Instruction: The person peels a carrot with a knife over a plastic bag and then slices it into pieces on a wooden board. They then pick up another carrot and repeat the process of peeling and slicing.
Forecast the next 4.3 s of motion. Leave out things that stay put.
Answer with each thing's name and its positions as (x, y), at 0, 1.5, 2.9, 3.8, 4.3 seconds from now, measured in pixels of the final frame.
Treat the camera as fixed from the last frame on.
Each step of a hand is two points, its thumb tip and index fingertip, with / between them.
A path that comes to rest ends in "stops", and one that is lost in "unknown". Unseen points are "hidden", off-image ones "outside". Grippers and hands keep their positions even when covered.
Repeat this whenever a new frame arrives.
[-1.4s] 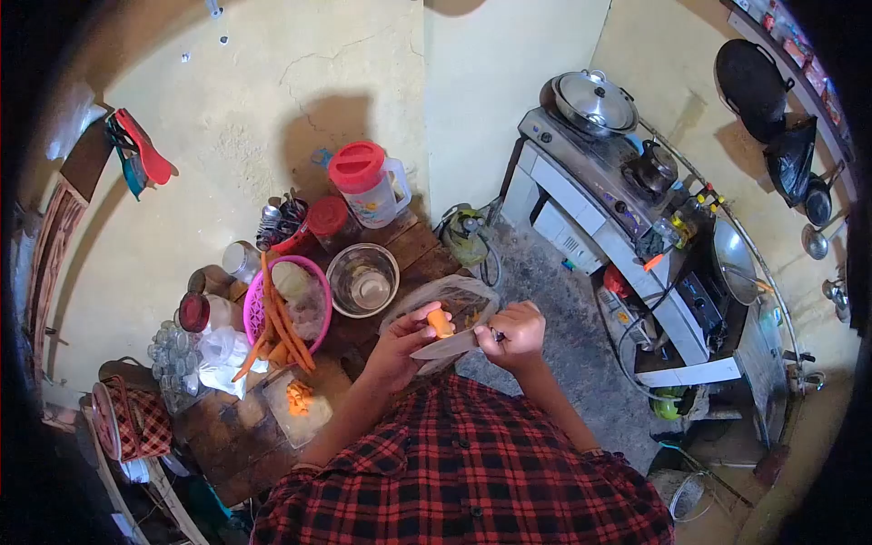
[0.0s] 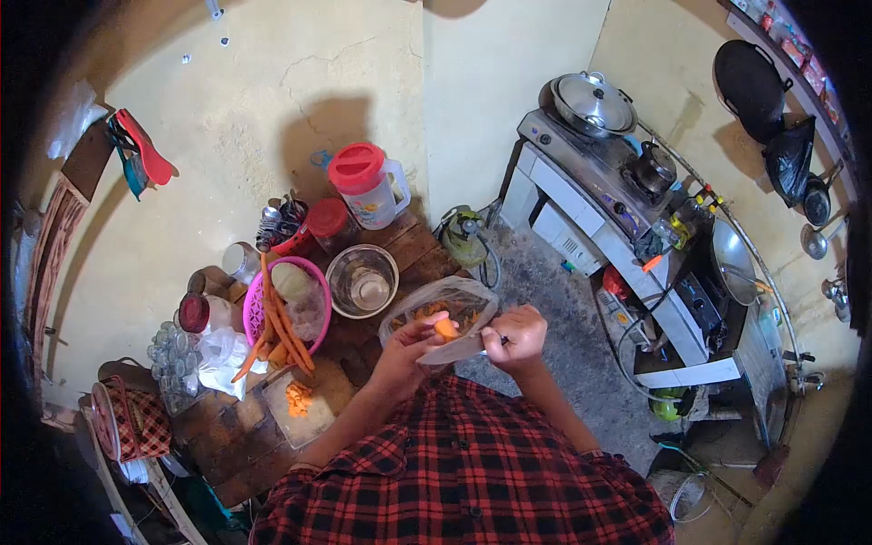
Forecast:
kitchen knife: (459, 349) (448, 357) (456, 301) (442, 341) (444, 344)
short carrot piece: (446, 328) (455, 334) (416, 318) (432, 317) (435, 318)
left hand: (439, 339)/(445, 314) (448, 341)/(452, 318) (405, 322)/(416, 299) (428, 327)/(430, 296) (429, 328)/(433, 298)
right hand: (483, 328)/(500, 336) (478, 333)/(496, 340) (456, 308)/(486, 313) (473, 321)/(491, 326) (471, 323)/(496, 329)

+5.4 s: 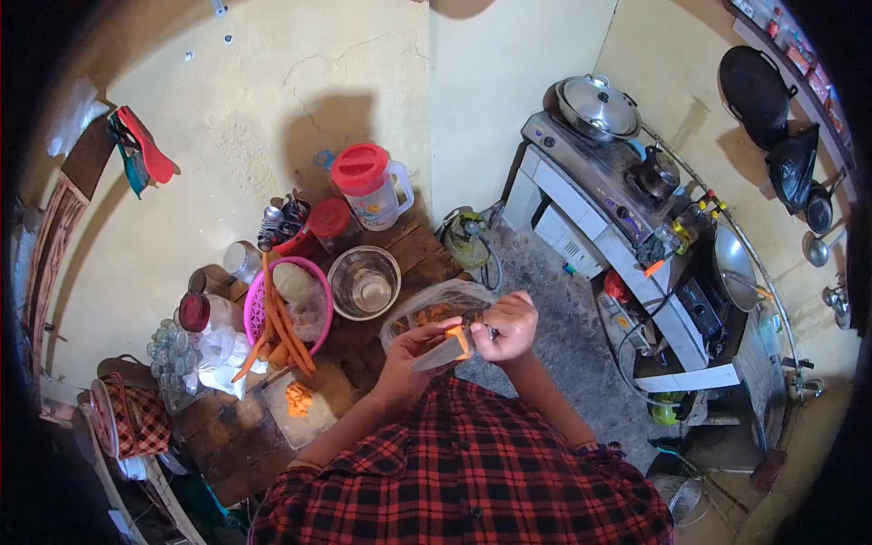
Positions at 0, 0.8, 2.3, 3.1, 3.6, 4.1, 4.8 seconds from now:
kitchen knife: (446, 352) (469, 301) (456, 342) (449, 344) (465, 323) (447, 352) (346, 400)
short carrot piece: (459, 341) (427, 330) (444, 341) (468, 364) (462, 360) (362, 375) (317, 396)
left hand: (453, 346)/(457, 320) (421, 334)/(430, 307) (434, 336)/(447, 319) (455, 358)/(466, 343) (466, 365)/(467, 315) (366, 381)/(362, 368) (326, 405)/(322, 397)
right hand: (474, 325)/(495, 331) (462, 322)/(496, 315) (479, 318)/(495, 330) (479, 320)/(489, 337) (492, 330)/(499, 334) (456, 362)/(466, 363) (358, 417)/(370, 412)

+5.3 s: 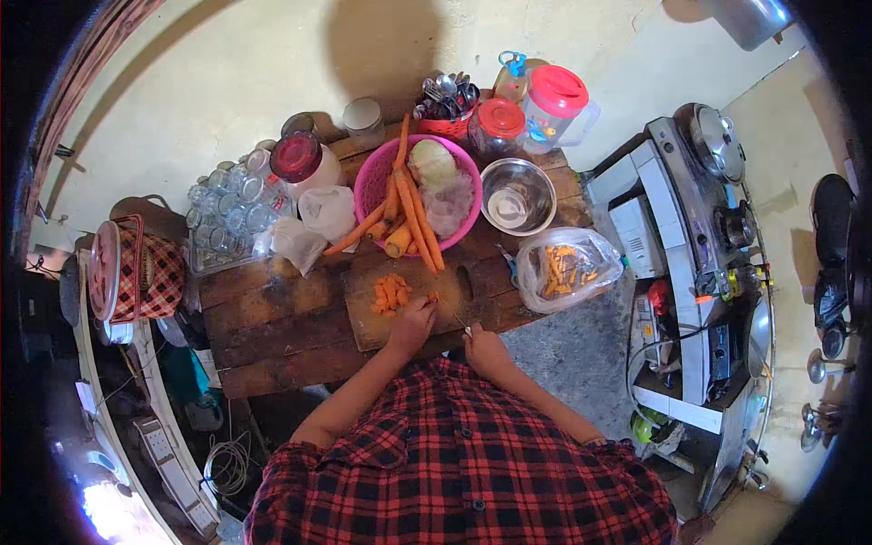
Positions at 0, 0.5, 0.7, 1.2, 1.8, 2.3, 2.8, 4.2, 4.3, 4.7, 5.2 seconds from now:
kitchen knife: (459, 315) (453, 316) (453, 316) (446, 308) (450, 314) (446, 310) (450, 315) (446, 315) (447, 315) (438, 303) (442, 312)
right hand: (465, 337)/(476, 334) (460, 334)/(469, 331) (461, 336)/(470, 333) (452, 325)/(462, 323) (456, 331)/(466, 329) (451, 326)/(462, 324) (456, 333)/(467, 331) (452, 330)/(462, 328) (452, 330)/(462, 329) (447, 322)/(458, 322) (450, 332)/(462, 330)

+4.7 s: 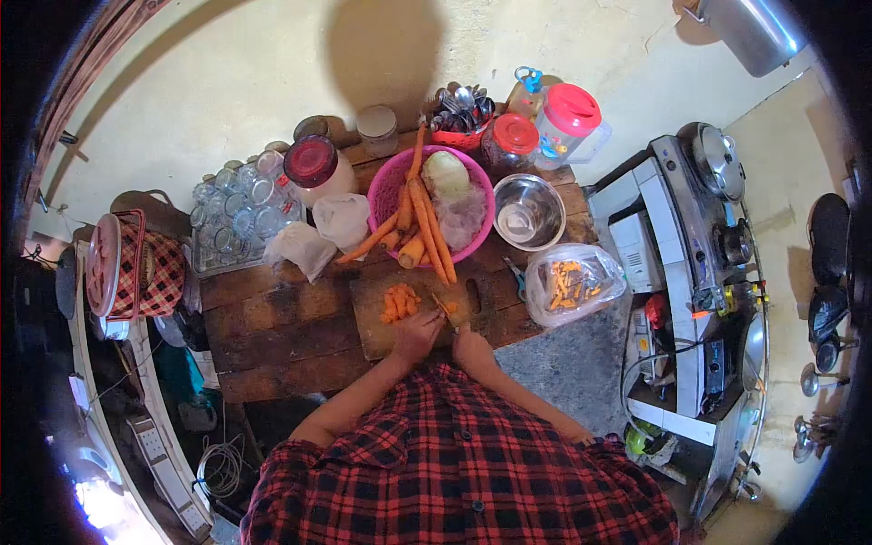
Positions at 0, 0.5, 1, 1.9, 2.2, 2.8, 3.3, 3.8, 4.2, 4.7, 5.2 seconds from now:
kitchen knife: (447, 315) (452, 323) (447, 315) (449, 320) (450, 321) (453, 325) (451, 323) (454, 326) (457, 328) (452, 322) (469, 324)
right hand: (456, 333)/(466, 333) (459, 343)/(470, 341) (456, 333)/(464, 334) (455, 335)/(466, 336) (459, 340)/(468, 340) (458, 343)/(468, 340) (457, 341)/(467, 338) (459, 342)/(469, 339) (461, 348)/(471, 342) (458, 342)/(466, 336) (471, 345)/(481, 342)

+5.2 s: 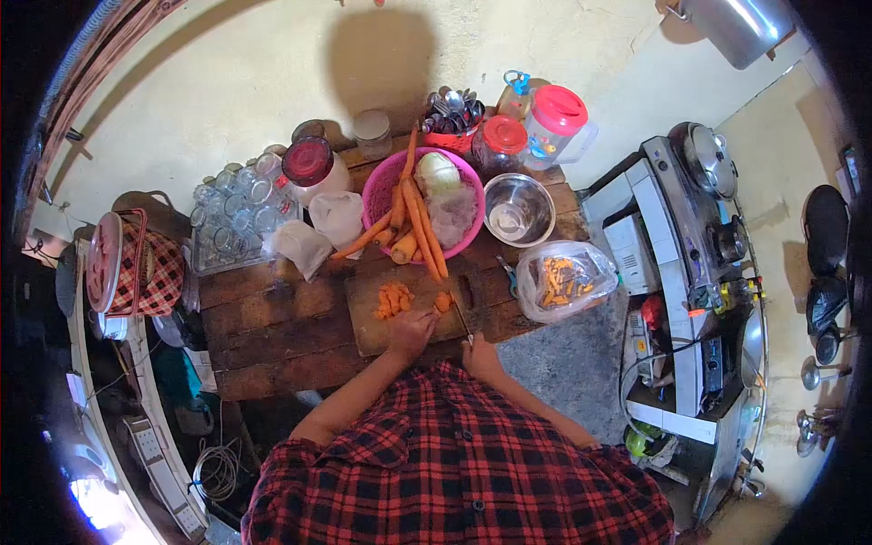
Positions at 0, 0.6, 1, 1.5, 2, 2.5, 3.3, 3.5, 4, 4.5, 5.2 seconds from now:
kitchen knife: (462, 320) (447, 314) (453, 315) (455, 325) (442, 311) (451, 320) (442, 314) (450, 323) (449, 322) (443, 314) (445, 315)
right hand: (464, 341)/(474, 338) (457, 327)/(466, 328) (461, 333)/(469, 337) (463, 342)/(473, 342) (450, 328)/(460, 328) (457, 338)/(469, 338) stops

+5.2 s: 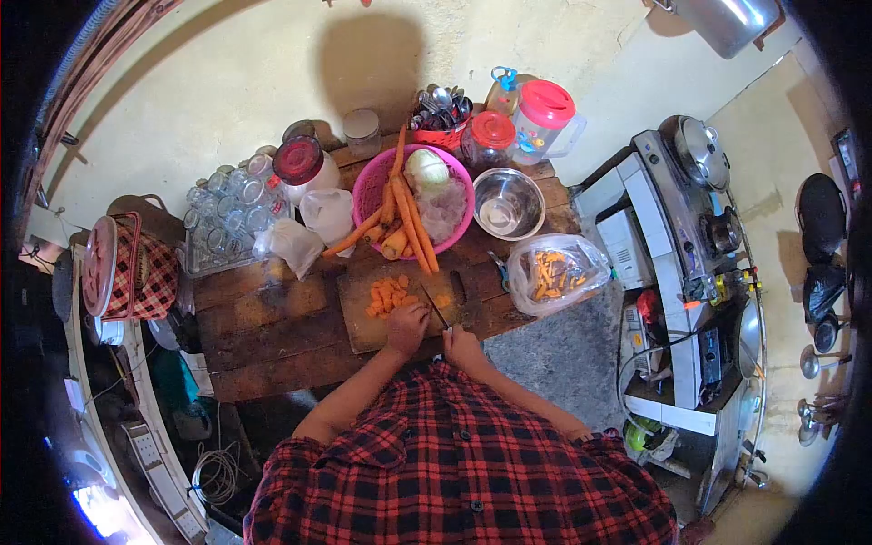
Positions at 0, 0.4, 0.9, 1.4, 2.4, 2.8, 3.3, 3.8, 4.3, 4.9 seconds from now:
kitchen knife: (437, 311) (433, 309) (432, 311) (459, 319) (461, 318) (435, 310) (418, 312) (448, 314) (476, 326) (496, 325)
long whole carrot: (409, 225) (409, 225) (409, 225) (409, 225) (409, 225) (409, 225) (409, 225) (409, 225) (411, 229) (445, 211)
left hand: (429, 315)/(427, 309) (426, 315)/(424, 310) (427, 316)/(425, 312) (420, 309)/(413, 304) (403, 313)/(404, 302) (392, 321)/(367, 281) (397, 313)/(358, 272) (396, 308)/(393, 294) (401, 211)/(412, 199) (409, 234)/(409, 220)
right hand: (444, 331)/(453, 334) (439, 328)/(449, 332) (436, 330)/(448, 332) (454, 337)/(466, 334) (460, 344)/(469, 339) (438, 330)/(448, 325) (422, 329)/(430, 330) (457, 338)/(465, 334) (482, 343)/(488, 342) (500, 340)/(505, 338)

